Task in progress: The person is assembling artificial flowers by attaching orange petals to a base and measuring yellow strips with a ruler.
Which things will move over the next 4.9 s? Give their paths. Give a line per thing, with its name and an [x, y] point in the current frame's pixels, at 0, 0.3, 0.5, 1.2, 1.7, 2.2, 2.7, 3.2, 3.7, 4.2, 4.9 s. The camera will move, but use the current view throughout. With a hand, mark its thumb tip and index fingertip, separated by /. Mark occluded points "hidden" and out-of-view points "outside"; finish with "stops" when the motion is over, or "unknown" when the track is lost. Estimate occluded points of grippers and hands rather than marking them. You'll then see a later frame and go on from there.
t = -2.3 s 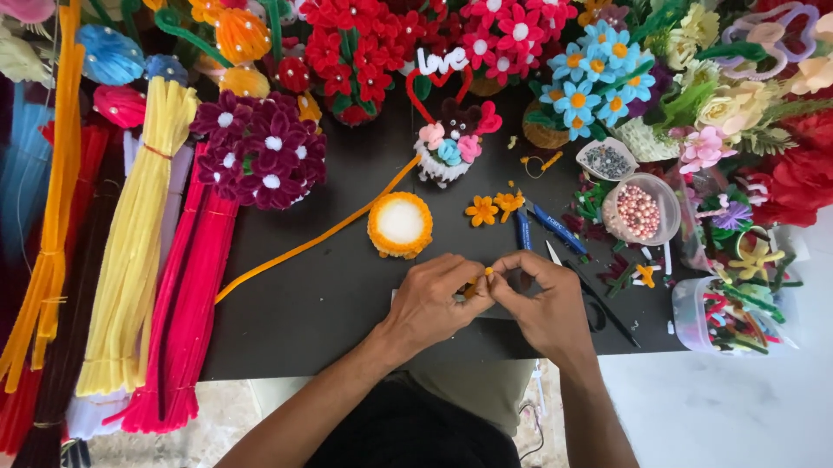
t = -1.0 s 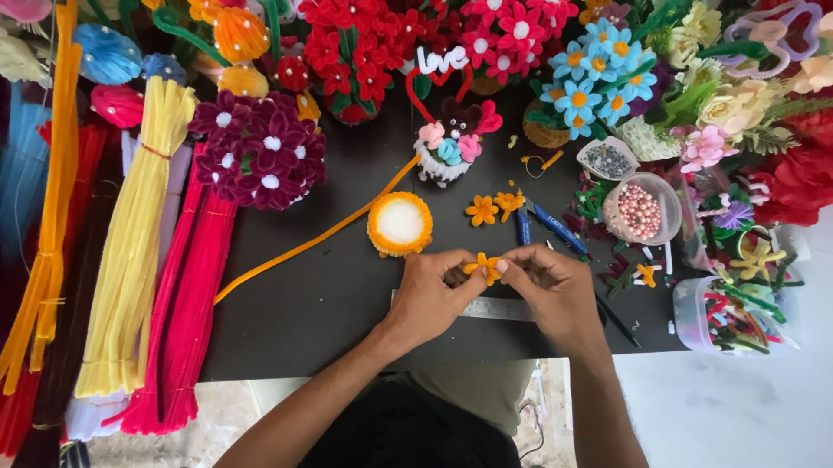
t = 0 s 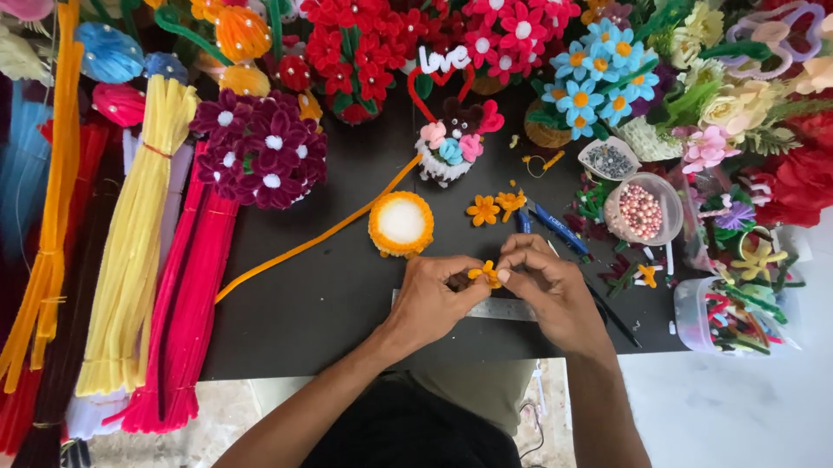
left hand: [485, 275]/[489, 283] [482, 272]/[487, 281] [485, 278]/[489, 282] [491, 290]/[496, 293] [485, 288]/[495, 292] [482, 274]/[482, 272] [481, 270]/[481, 272] [482, 275]/[480, 276] [481, 273]/[481, 274] [489, 264]/[488, 260] [490, 264]/[488, 267]
right hand: [500, 271]/[496, 281] [500, 273]/[495, 283] [502, 273]/[498, 286] [497, 286]/[495, 284] [497, 290]/[492, 283] [488, 271]/[489, 271] [488, 272]/[484, 272] [484, 276]/[484, 276] [485, 275]/[485, 275] [501, 257]/[498, 255] [503, 264]/[498, 259]

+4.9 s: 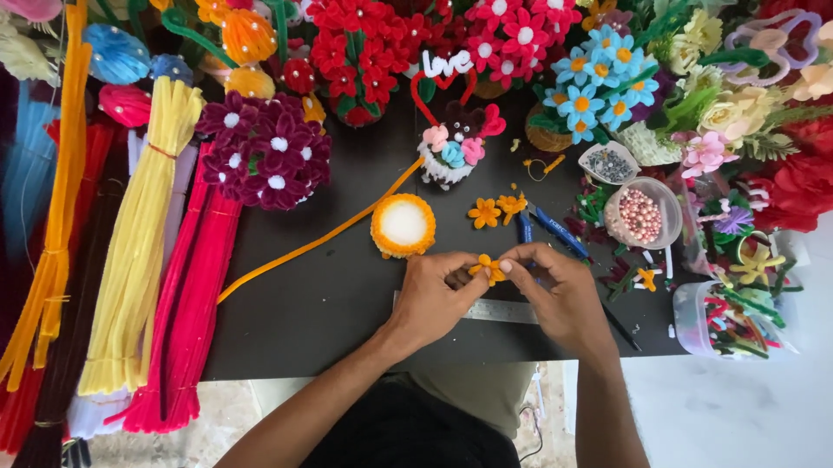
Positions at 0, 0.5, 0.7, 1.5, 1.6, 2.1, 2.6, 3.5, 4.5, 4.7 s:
left hand: [492, 267]/[490, 269] [489, 274]/[497, 275] [490, 276]/[494, 272] [487, 278]/[488, 278] [489, 277]/[490, 277] [490, 273]/[490, 278] [488, 280]/[488, 289] [490, 280]/[490, 289] stops
right hand: [505, 266]/[499, 262] [500, 273]/[495, 270] [497, 276]/[496, 273] [492, 278]/[490, 280] [493, 274]/[494, 275] [504, 273]/[502, 268] [504, 273]/[498, 277] [506, 273]/[498, 285] stops

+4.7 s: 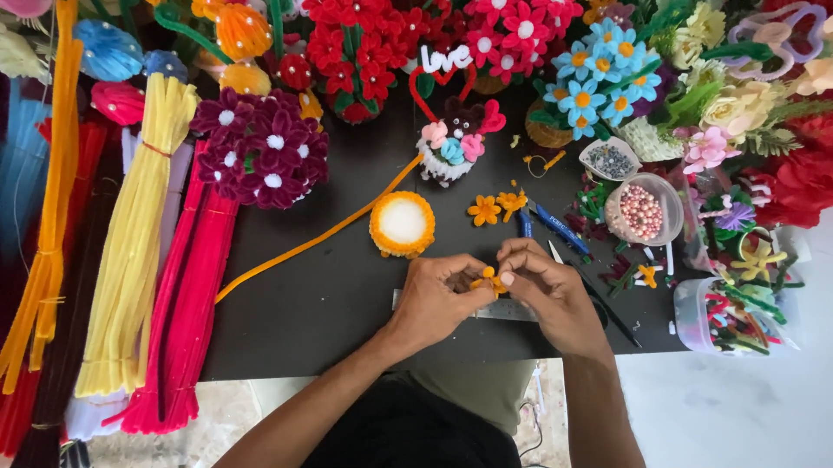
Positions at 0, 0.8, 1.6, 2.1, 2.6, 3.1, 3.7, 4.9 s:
small orange pipe-cleaner flower: [488, 279] [489, 272] [488, 268] [486, 263] [485, 271] [484, 265] [493, 277] [489, 270]
left hand: [493, 283]/[490, 283] [487, 279]/[494, 280] [488, 270]/[496, 277] [486, 267]/[493, 267] [489, 275]/[493, 276] [484, 270]/[491, 273] [495, 282]/[495, 286] [494, 275]/[496, 279]

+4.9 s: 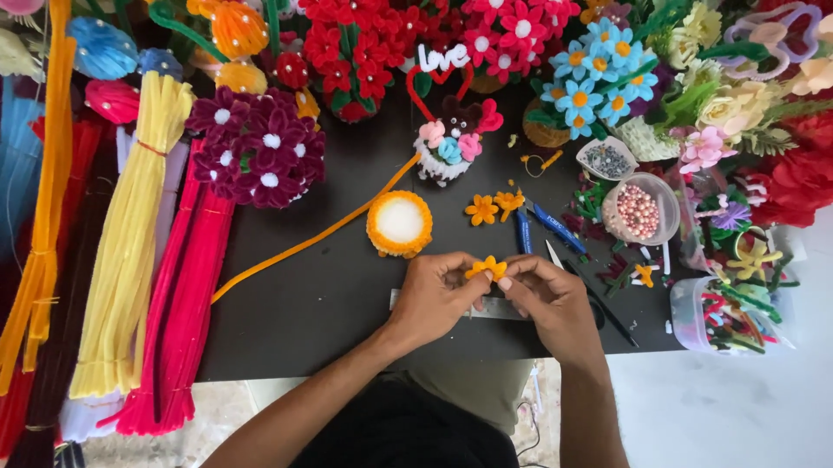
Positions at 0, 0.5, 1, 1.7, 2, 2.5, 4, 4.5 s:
small orange pipe-cleaner flower: [487, 269] [488, 272] [492, 291] [493, 285] [499, 282] [496, 284] [499, 269] [489, 275]
left hand: [492, 275]/[494, 279] [492, 279]/[494, 281] [499, 303]/[498, 295] [492, 283]/[495, 270] [492, 279]/[494, 264] [490, 280]/[499, 271] [500, 284]/[506, 263] [489, 276]/[498, 266]
right hand: [502, 281]/[502, 281] [499, 284]/[499, 290] [498, 301]/[494, 274] [502, 286]/[503, 272] [506, 279]/[507, 274] [502, 279]/[500, 273] [511, 266]/[509, 268] [499, 276]/[501, 268]

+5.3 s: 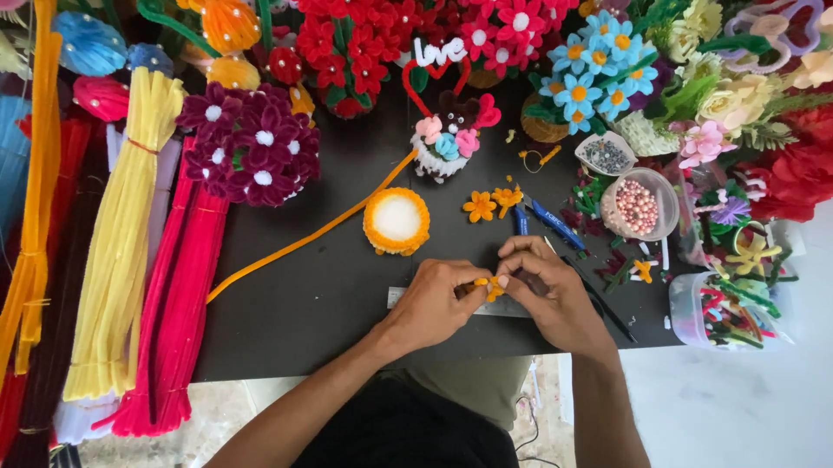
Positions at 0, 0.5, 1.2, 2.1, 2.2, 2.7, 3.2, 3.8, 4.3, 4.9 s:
small orange pipe-cleaner flower: [489, 286] [488, 281] [485, 267] [499, 266] [498, 265] [493, 269] [492, 274] [495, 272] [501, 275] [502, 274]
left hand: [485, 287]/[500, 277] [481, 283]/[496, 272] [486, 266]/[495, 257] [495, 277]/[497, 255] [494, 273]/[497, 253] [488, 270]/[495, 254] [487, 273]/[496, 264] [492, 274]/[496, 259] [497, 282]/[501, 259] [502, 278]/[499, 257]
right hand: [500, 278]/[497, 284] [500, 277]/[496, 281] [504, 272]/[498, 269] [505, 276]/[505, 264] [504, 276]/[503, 264] [499, 275]/[496, 263] [497, 280]/[493, 268] [502, 277]/[499, 265] [506, 281]/[507, 262] [505, 288]/[513, 264]

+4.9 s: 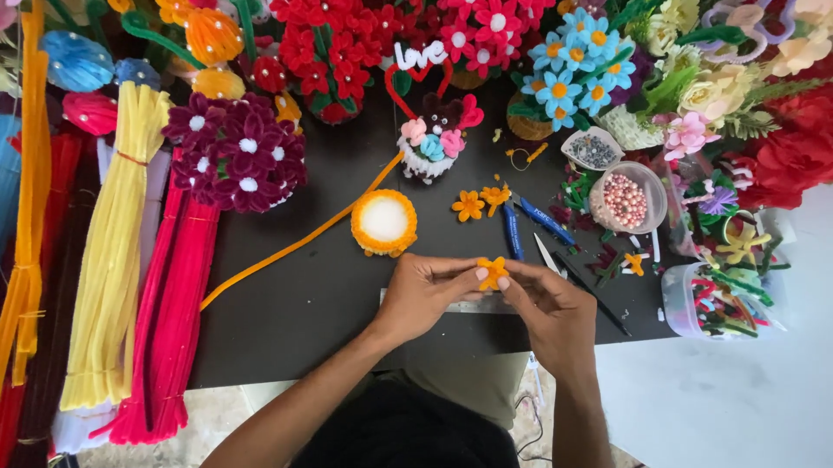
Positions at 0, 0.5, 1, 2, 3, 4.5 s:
left hand: [490, 276]/[489, 255] [494, 293]/[493, 274] [486, 285]/[490, 276] [480, 280]/[489, 275] [479, 274]/[485, 265] [487, 280]/[488, 270]
right hand: [496, 286]/[502, 261] [490, 285]/[488, 273] [491, 279]/[488, 273] [497, 278]/[491, 274] [491, 288]/[487, 287] [504, 282]/[508, 264]

